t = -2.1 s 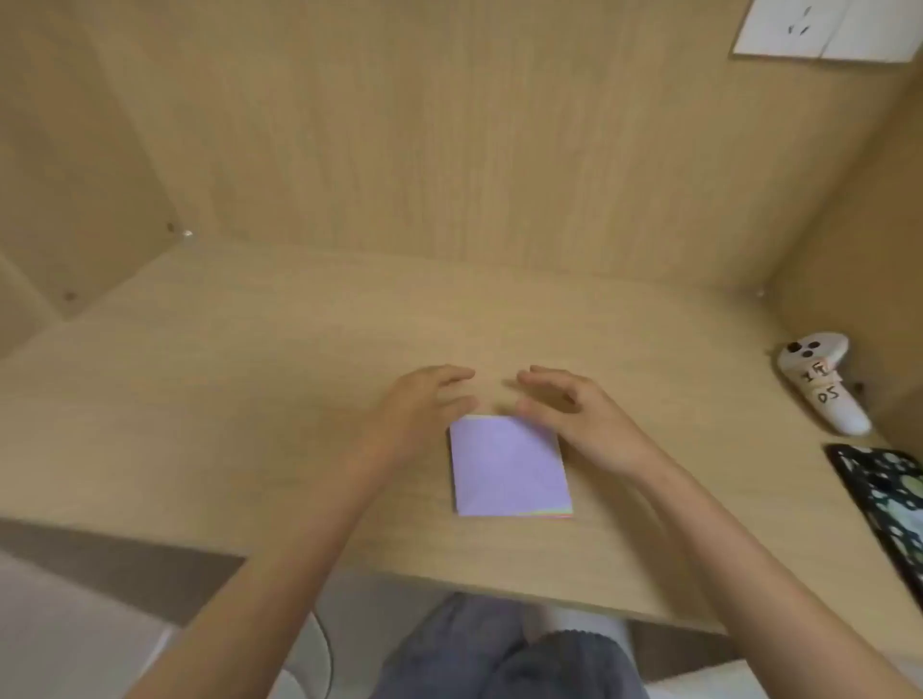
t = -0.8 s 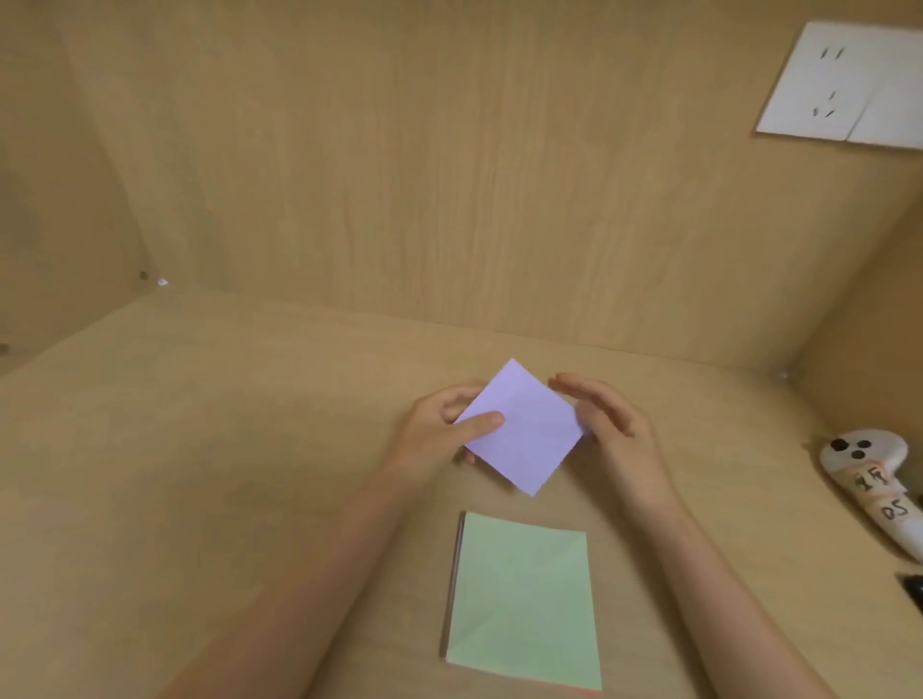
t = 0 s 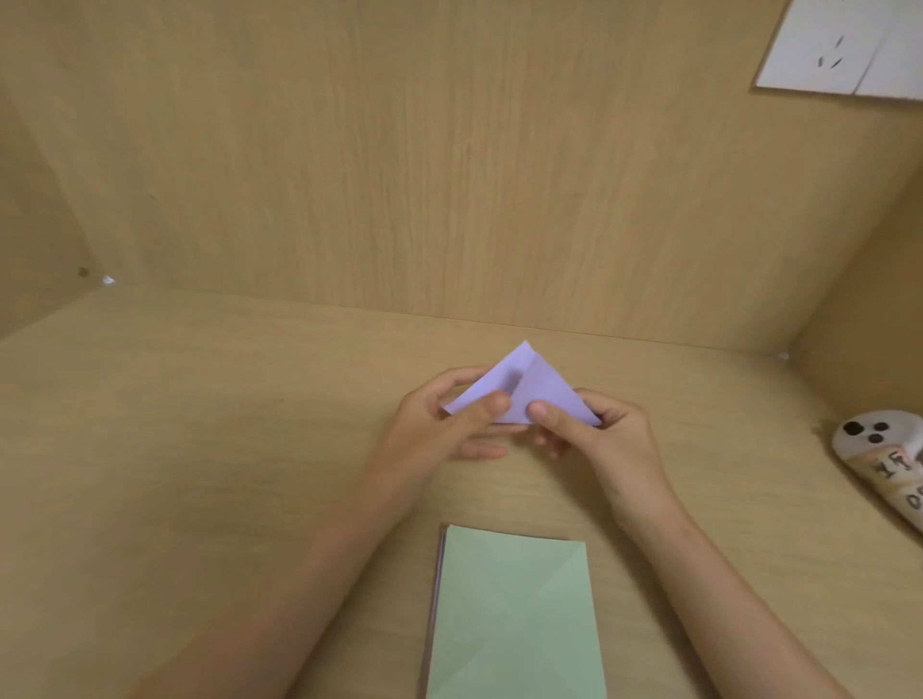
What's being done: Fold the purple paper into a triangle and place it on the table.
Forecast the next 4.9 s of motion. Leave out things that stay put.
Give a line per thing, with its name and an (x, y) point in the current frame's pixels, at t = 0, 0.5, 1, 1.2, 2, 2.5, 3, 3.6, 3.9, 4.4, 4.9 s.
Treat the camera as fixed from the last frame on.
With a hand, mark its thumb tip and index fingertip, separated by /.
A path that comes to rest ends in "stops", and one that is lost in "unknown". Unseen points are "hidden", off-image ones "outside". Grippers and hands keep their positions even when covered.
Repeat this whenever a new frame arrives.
purple paper square: (525, 389) (520, 384) (517, 389) (512, 375) (502, 363) (502, 363) (537, 356) (537, 378) (510, 411) (517, 387) (532, 393)
left hand: (521, 395)/(505, 369) (513, 407)/(499, 379) (518, 412)/(493, 372) (515, 401)/(483, 358) (508, 385)/(472, 346) (505, 384)/(470, 346) (515, 393)/(487, 355) (451, 350)/(468, 353) (494, 401)/(496, 391) (485, 393)/(498, 388) (498, 379)/(517, 381)
right hand: (531, 405)/(545, 433) (530, 403)/(533, 390) (525, 411)/(531, 402) (535, 407)/(525, 406) (555, 386)/(555, 397) (523, 406)/(505, 409) (545, 390)/(548, 401) (553, 400)/(564, 412) (528, 422)/(538, 416) (529, 418)/(528, 405) (550, 391)/(557, 372)

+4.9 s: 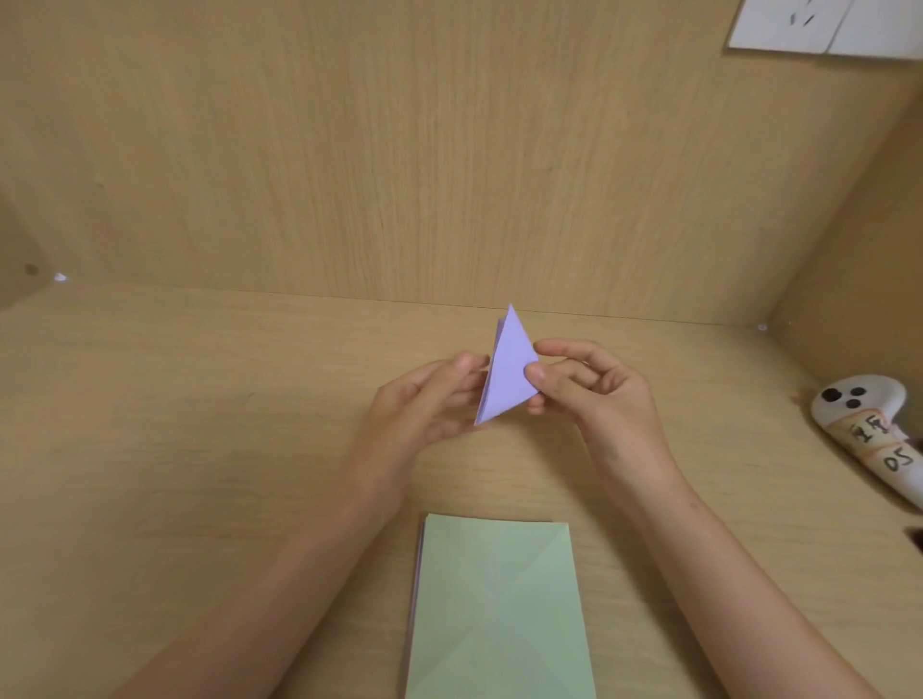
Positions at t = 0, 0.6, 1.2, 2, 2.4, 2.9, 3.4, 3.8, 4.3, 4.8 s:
purple paper square: (509, 373) (484, 404) (491, 411) (502, 410) (496, 399) (502, 417) (500, 415) (497, 416) (486, 433) (452, 402)
left hand: (473, 360)/(494, 362) (472, 370)/(471, 351) (474, 371)/(468, 357) (472, 367)/(469, 360) (464, 363)/(458, 362) (490, 390)/(493, 386) (486, 384)/(488, 384) (481, 383)/(485, 388) (488, 389)/(491, 398) (439, 356)/(444, 365)
right hand: (528, 371)/(534, 351) (502, 388)/(498, 392) (505, 382)/(504, 396) (497, 385)/(501, 391) (498, 386)/(489, 394) (495, 401)/(518, 422) (506, 385)/(502, 393) (503, 391)/(501, 402) (489, 401)/(488, 415) (486, 420)/(486, 437)

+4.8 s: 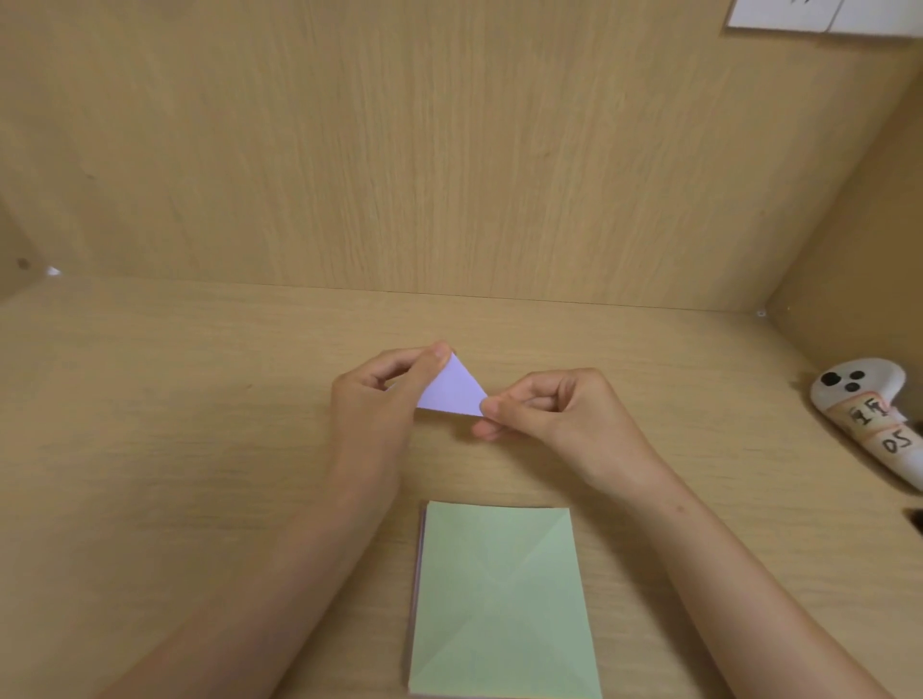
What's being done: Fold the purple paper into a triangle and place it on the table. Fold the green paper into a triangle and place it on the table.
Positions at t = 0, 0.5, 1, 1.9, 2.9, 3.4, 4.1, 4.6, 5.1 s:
purple paper square: (451, 389) (484, 405) (493, 405) (496, 420) stops
light green paper square: (502, 592) (502, 592) (502, 592) (502, 592) (487, 547) (501, 424) (499, 360) (490, 370) (500, 379)
left hand: (438, 344)/(443, 353) (476, 376)/(478, 375) (466, 404)/(453, 403) (441, 373)/(428, 391) (435, 337)/(464, 381) (480, 407)/(483, 364) (455, 334)/(486, 355) (490, 384)/(475, 355) (499, 399)/(487, 384)
right hand: (486, 407)/(486, 424) (496, 400)/(503, 405) (503, 398)/(513, 405) (525, 378)/(530, 377) (464, 490)/(485, 470) (555, 355)/(542, 322) (524, 372)/(521, 373) (520, 369)/(527, 351) (520, 370)/(526, 368)

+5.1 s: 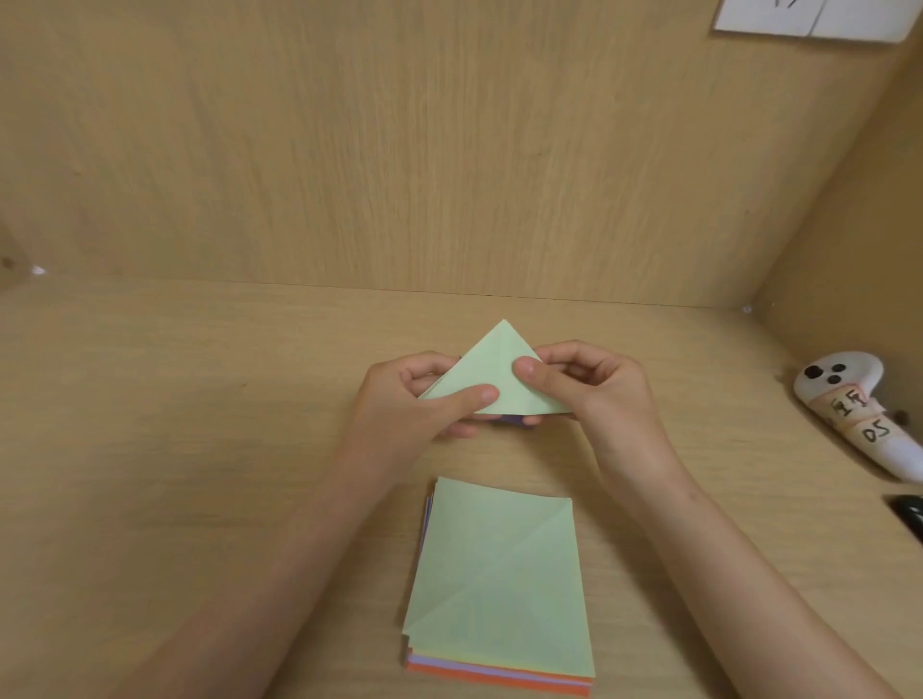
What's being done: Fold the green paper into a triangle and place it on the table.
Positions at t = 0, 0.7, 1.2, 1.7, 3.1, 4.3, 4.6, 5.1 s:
light green paper square: (498, 375) (477, 344) (478, 341) (473, 336) (583, 306) (498, 369) (475, 398) (487, 405)
left hand: (496, 394)/(484, 379) (489, 372)/(477, 357) (490, 372)/(480, 360) (483, 361)/(468, 345) (449, 358)/(447, 353) (472, 352)/(502, 372) (478, 356)/(476, 328) (477, 359)/(471, 348)
right hand: (516, 366)/(522, 364) (493, 389)/(492, 398) (499, 382)/(503, 398) (536, 352)/(541, 364) (586, 330)/(586, 342) (517, 369)/(521, 355) (492, 395)/(495, 373) (499, 376)/(502, 382)

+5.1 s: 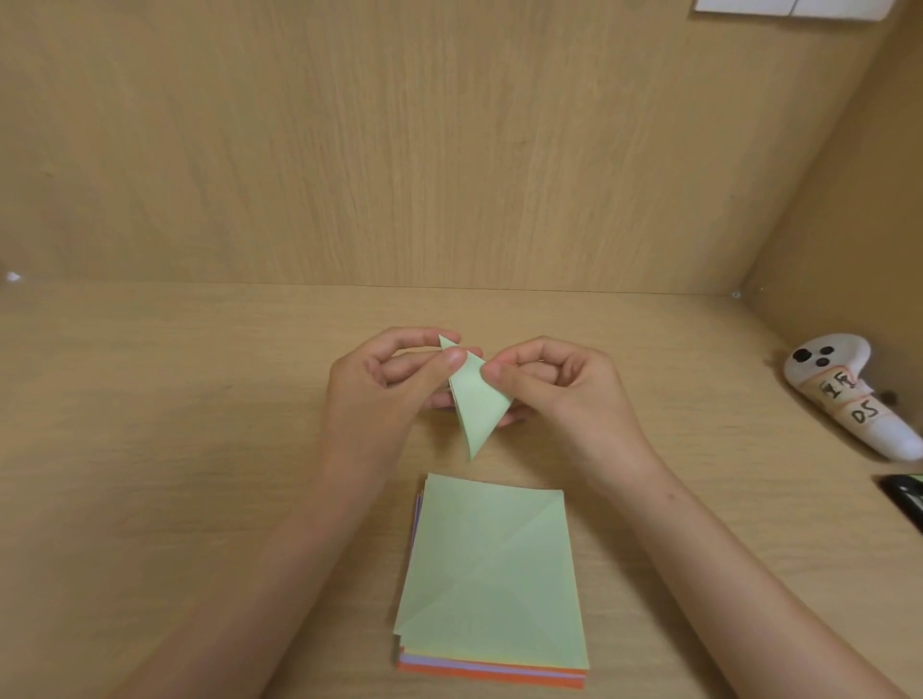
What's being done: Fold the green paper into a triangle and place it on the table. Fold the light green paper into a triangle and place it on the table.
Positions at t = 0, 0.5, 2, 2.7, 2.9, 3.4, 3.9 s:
light green paper square: (476, 399) (476, 378) (465, 421) (416, 382) (463, 413) (508, 373) (505, 386)
light green paper square: (490, 566) (490, 566) (490, 566) (490, 566) (490, 566) (490, 566) (490, 544)
left hand: (462, 353)/(457, 342) (455, 345)/(451, 344) (474, 367)/(474, 373) (400, 330)/(407, 338) (464, 359)/(467, 368) (506, 511)/(480, 463) (479, 505)/(478, 473)
right hand: (486, 369)/(489, 375) (480, 373)/(475, 376) (471, 390)/(473, 402) (497, 374)/(502, 395) (471, 392)/(476, 383) (517, 365)/(523, 353) (517, 355)/(509, 358)

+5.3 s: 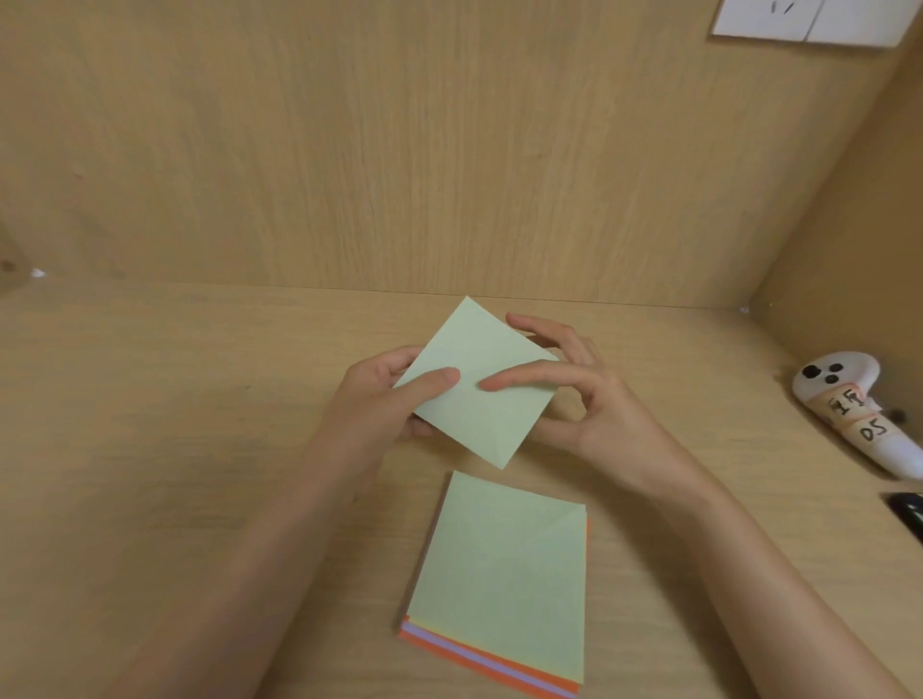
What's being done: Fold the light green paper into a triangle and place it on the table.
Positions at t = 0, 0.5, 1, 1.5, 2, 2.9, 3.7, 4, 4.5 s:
light green paper square: (479, 382) (510, 363) (500, 372) (497, 371) (494, 357) (464, 328) (518, 324) (534, 319) (514, 351)
left hand: (456, 372)/(460, 354) (488, 346)/(501, 361) (492, 392)/(490, 366) (508, 406)/(498, 374) (503, 393)/(496, 374) (475, 363)/(471, 350) (497, 375)/(476, 355) (494, 374)/(476, 357) (436, 326)/(455, 334)
right hand: (508, 427)/(480, 390) (516, 377)/(527, 387) (523, 363)/(532, 357) (524, 363)/(527, 359) (523, 363)/(519, 353) (608, 317)/(605, 322) (533, 355)/(545, 374) (546, 347)/(554, 357) (537, 367)/(541, 371)

